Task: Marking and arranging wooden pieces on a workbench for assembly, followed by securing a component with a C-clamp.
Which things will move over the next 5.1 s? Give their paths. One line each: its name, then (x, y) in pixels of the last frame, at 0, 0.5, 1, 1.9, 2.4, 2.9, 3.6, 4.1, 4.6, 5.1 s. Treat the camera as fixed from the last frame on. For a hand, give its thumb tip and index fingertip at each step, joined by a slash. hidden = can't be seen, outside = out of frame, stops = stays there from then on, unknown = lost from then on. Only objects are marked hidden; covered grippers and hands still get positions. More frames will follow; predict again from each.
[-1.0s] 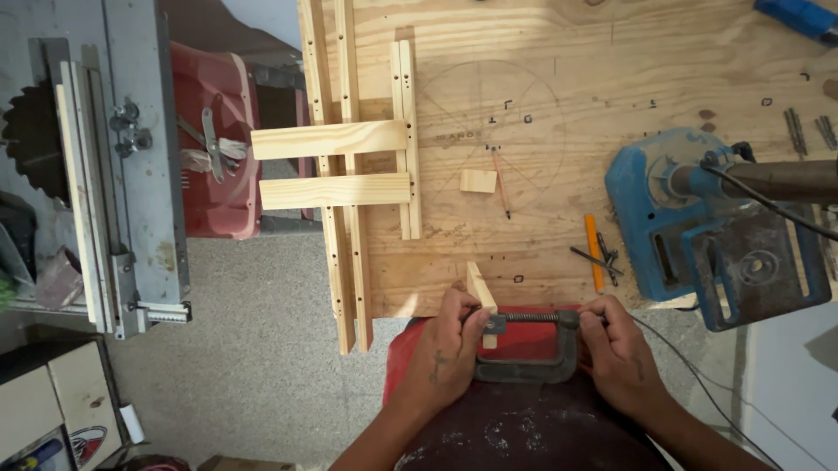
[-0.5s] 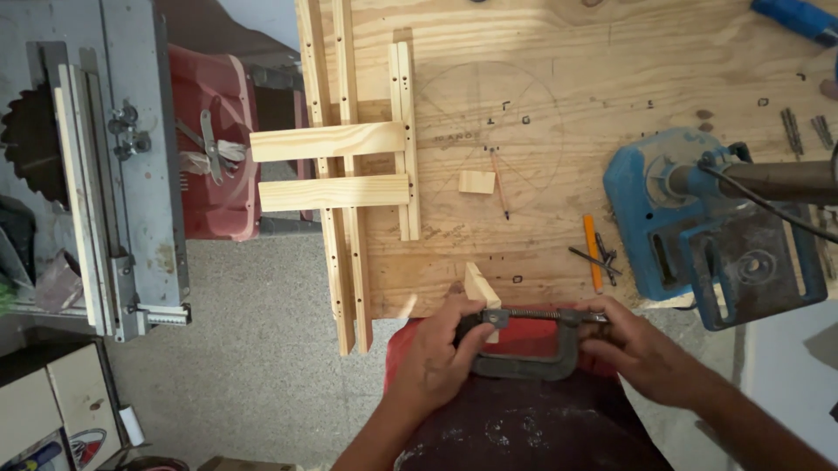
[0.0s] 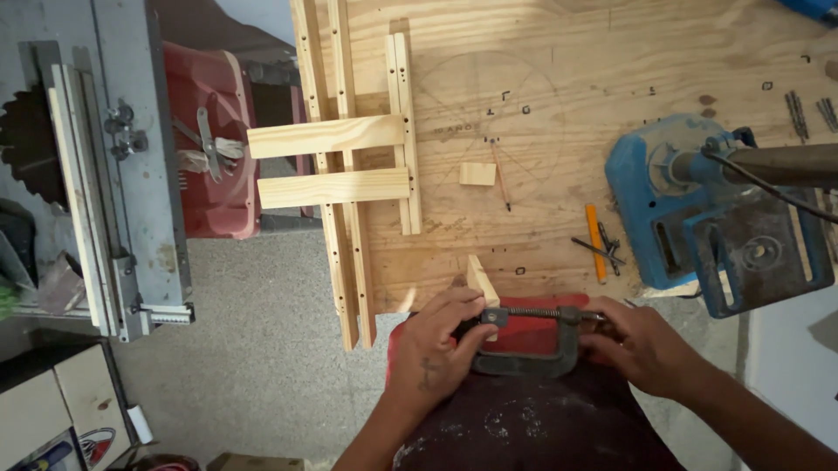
dark metal C-clamp: (530, 345) (529, 345) (529, 342) (525, 334) (528, 336) (529, 341) (541, 342) (538, 350) (525, 359) (532, 404)
short pale wooden slat: (482, 284) (481, 285) (483, 282) (481, 277) (483, 280) (485, 282) (485, 279) (472, 283) (482, 314) (493, 350)
left hand: (494, 328)/(484, 307) (491, 328)/(480, 305) (492, 325)/(481, 310) (490, 317)/(480, 294) (493, 322)/(482, 301) (495, 325)/(484, 307) (519, 278)/(492, 281) (513, 294)/(501, 306) (516, 294)/(492, 316) (511, 397)/(514, 352)
right hand: (580, 339)/(568, 319) (564, 323)/(567, 328) (578, 320)/(573, 302) (586, 313)/(573, 294) (592, 308)/(576, 297) (596, 303)/(582, 332) (601, 305)/(576, 320) (591, 309)/(590, 343) (582, 321)/(589, 355) (590, 378)/(575, 399)

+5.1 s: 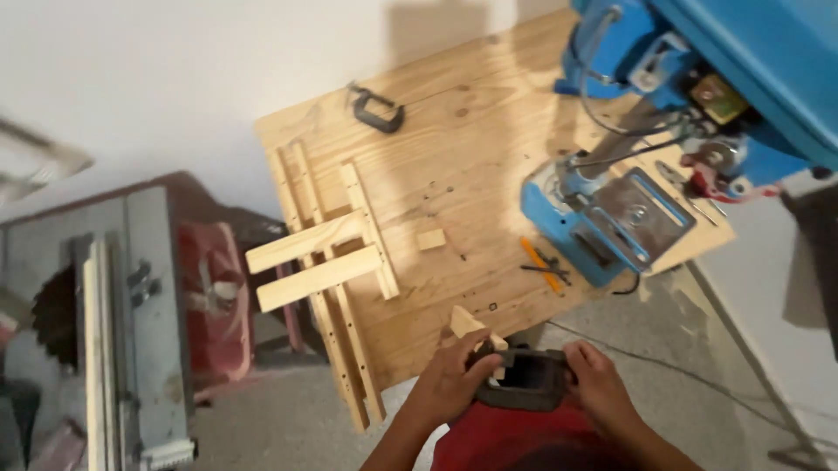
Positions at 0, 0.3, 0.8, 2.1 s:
dark metal C-clamp: (526, 378) (528, 374) (524, 321) (547, 301)
short pale wooden slat: (473, 330) (470, 336) (464, 325) (496, 307)
left hand: (497, 355)/(493, 334) (514, 382)/(495, 342) (532, 313)/(507, 307) (553, 299)/(493, 291)
right hand: (566, 345)/(564, 369) (555, 328)/(554, 351) (540, 305)/(533, 301) (648, 320)/(634, 319)

